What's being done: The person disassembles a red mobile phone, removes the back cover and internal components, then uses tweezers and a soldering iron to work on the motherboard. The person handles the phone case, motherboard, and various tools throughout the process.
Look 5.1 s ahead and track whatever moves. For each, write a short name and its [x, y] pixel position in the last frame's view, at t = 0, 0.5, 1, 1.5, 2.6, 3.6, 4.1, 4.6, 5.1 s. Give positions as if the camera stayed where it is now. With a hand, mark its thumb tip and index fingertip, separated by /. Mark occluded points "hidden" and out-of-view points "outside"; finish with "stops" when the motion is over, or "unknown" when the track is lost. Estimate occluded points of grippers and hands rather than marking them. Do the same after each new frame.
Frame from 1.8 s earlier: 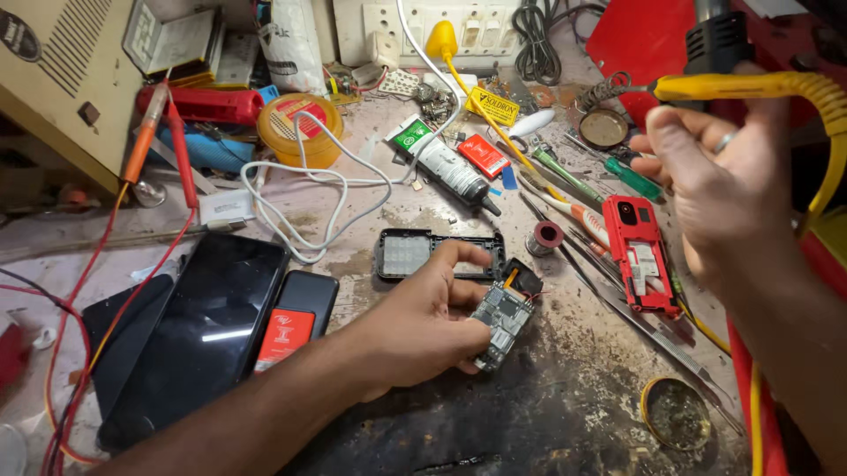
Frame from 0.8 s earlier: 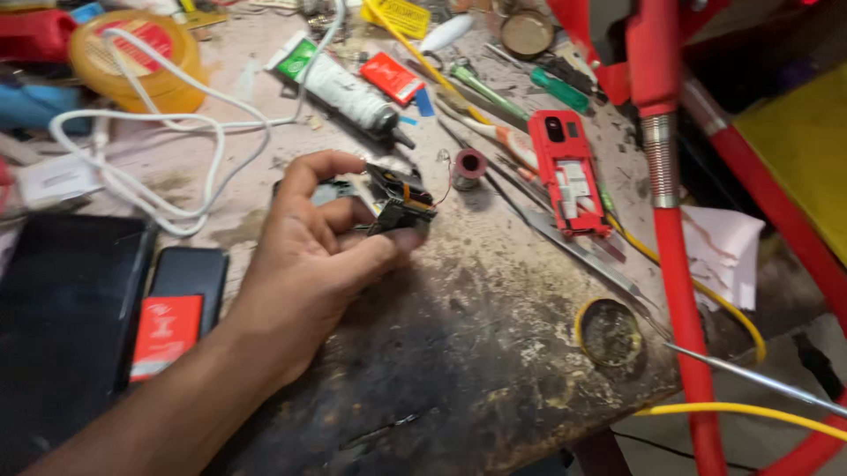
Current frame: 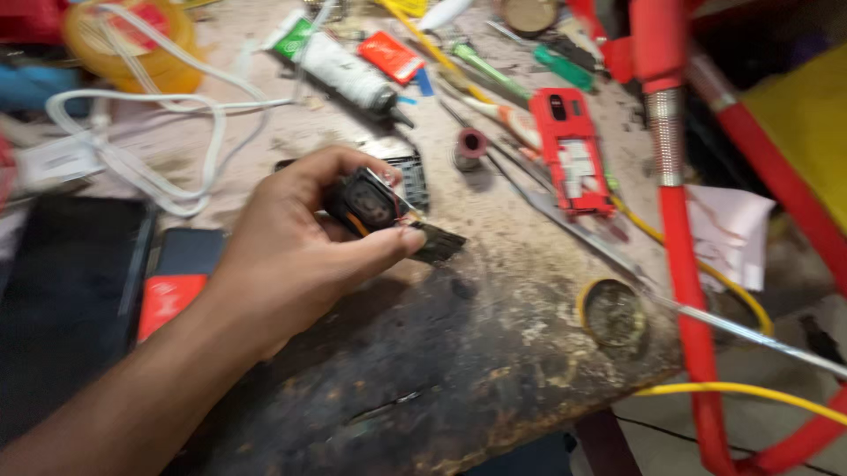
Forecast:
black phone motherboard: [404, 225] [390, 263] [390, 291] [382, 280] [375, 248] [389, 277] [391, 282] stops
yellow soldering iron: [821, 362] [748, 311] [684, 395] hidden [652, 239] [665, 225] [671, 262] [670, 282] [671, 297]
left hand: [414, 239]/[396, 191] [384, 270]/[382, 246] [402, 331]/[387, 263] [393, 313]/[376, 249] [386, 281]/[365, 219] [404, 309]/[389, 246] [404, 314]/[390, 248] stops
right hand: outside/[833, 345] [756, 321]/[742, 314] [731, 313]/[716, 309] [717, 309]/[699, 307] [683, 248]/[663, 251] [691, 253]/[670, 270] stops

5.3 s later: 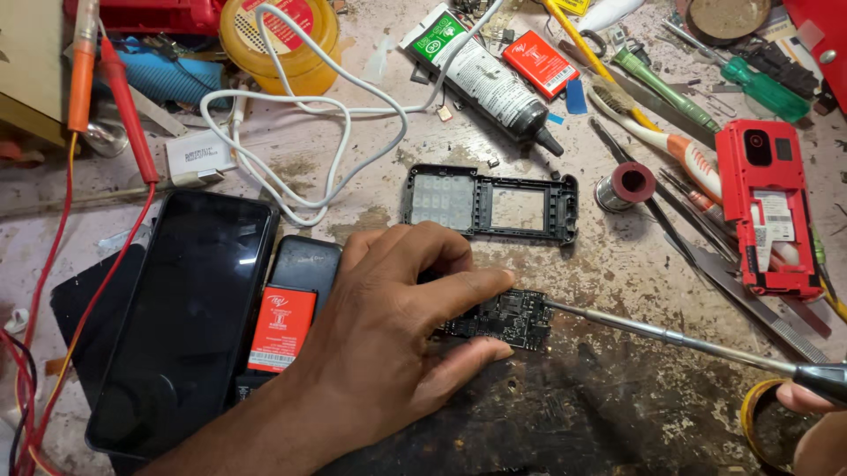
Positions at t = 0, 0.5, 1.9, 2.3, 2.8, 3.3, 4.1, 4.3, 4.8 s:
yellow soldering iron: [821, 378] [819, 378] [820, 371] [814, 369] [817, 370] [821, 374] [814, 377] [817, 371] [809, 366]

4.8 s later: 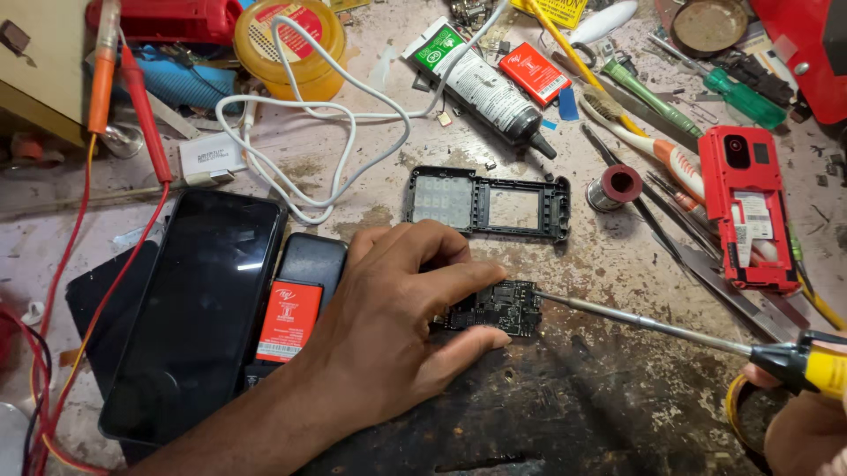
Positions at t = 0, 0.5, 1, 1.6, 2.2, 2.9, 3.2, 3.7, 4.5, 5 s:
yellow soldering iron: [797, 365] [785, 342] [788, 333] [789, 327] [796, 323] [796, 320] [794, 320] [790, 324] stops
left hand: [496, 346]/[496, 273] [488, 336]/[488, 267] [486, 333]/[487, 265] stops
right hand: [843, 346]/[803, 354] outside/[806, 363] outside/[817, 349] outside/[824, 349] outside/[820, 350] outside/[815, 335] outside/[813, 337] outside/[808, 342] stops

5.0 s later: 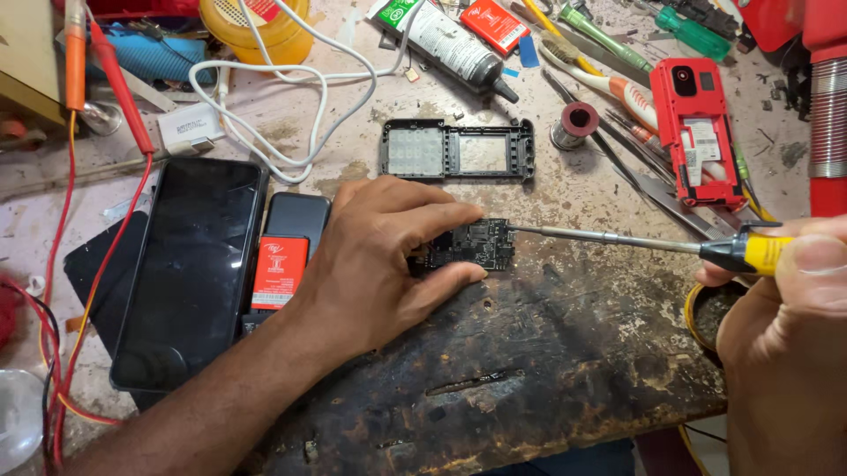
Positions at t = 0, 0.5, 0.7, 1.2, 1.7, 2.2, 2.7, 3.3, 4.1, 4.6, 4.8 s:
yellow soldering iron: [748, 254] [743, 253] [740, 253] [746, 253] [742, 253] [750, 253] outside outside outside stops
dark metal tweezers: [603, 147] [603, 147] [603, 147] [603, 147] [603, 147] [603, 147] [603, 147] [603, 147] [603, 147] [601, 137] [664, 51]
red phone housing: [696, 132] [696, 132] [696, 132] [696, 132] [696, 132] [696, 132] [696, 132] [696, 132] [696, 132] [696, 132] [715, 124]
right hand: [807, 260]/[767, 271] [805, 256]/[770, 268] [801, 257]/[769, 266] [805, 261]/[769, 267] [805, 259]/[774, 270] [801, 260]/[767, 267] outside outside [665, 154]/[675, 134] [596, 140]/[611, 142] [650, 115]/[664, 120]

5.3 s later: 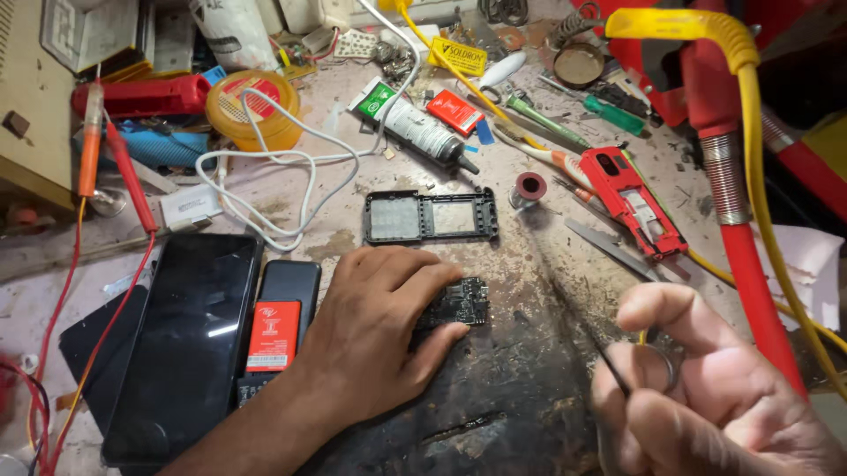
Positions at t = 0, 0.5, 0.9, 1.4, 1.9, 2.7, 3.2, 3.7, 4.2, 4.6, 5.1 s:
black phone motherboard: [453, 303] [452, 306] [449, 309] [446, 313] [444, 314] [443, 312] [439, 312] [438, 311] [437, 312] [439, 311] [456, 306]
dark metal tweezers: [602, 350] [630, 286] [585, 372] [558, 374] [534, 372] [539, 378] [536, 376] [536, 373] [534, 367] [539, 372] [635, 347]
left hand: [457, 333]/[457, 271] [459, 337]/[452, 276] [460, 338]/[443, 280] [456, 340]/[442, 282] [453, 340]/[439, 281] [452, 339]/[437, 280] [450, 338]/[436, 280] [449, 338]/[434, 282] [448, 337]/[434, 279] [447, 338]/[436, 280] [455, 335]/[459, 274]
right hand: [640, 395]/[611, 319] [570, 298]/[606, 267] [532, 327]/[559, 315] [504, 346]/[528, 324] [491, 357]/[507, 335] [488, 356]/[504, 332] [487, 357]/[503, 333] [487, 360]/[502, 334] [489, 358]/[503, 330] [488, 356]/[498, 331] [565, 324]/[582, 304]

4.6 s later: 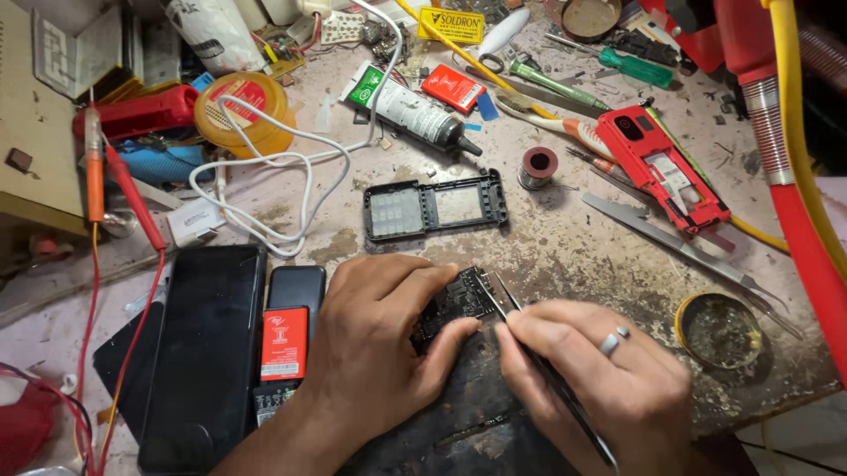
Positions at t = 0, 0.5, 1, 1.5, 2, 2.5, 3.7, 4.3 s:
black phone motherboard: [455, 301] [473, 296] [480, 297] stops
dark metal tweezers: [552, 374] [666, 335] [665, 306] [634, 293] [638, 292] [635, 293] [647, 290] [634, 295]
left hand: [467, 328]/[450, 270] [473, 325]/[473, 263] stops
right hand: [508, 346]/[516, 321] [591, 306]/[609, 284] [580, 305]/[621, 271] [561, 295]/[596, 265] [563, 296]/[601, 263] [558, 296]/[592, 264] [566, 299]/[598, 263] [559, 298]/[586, 265]

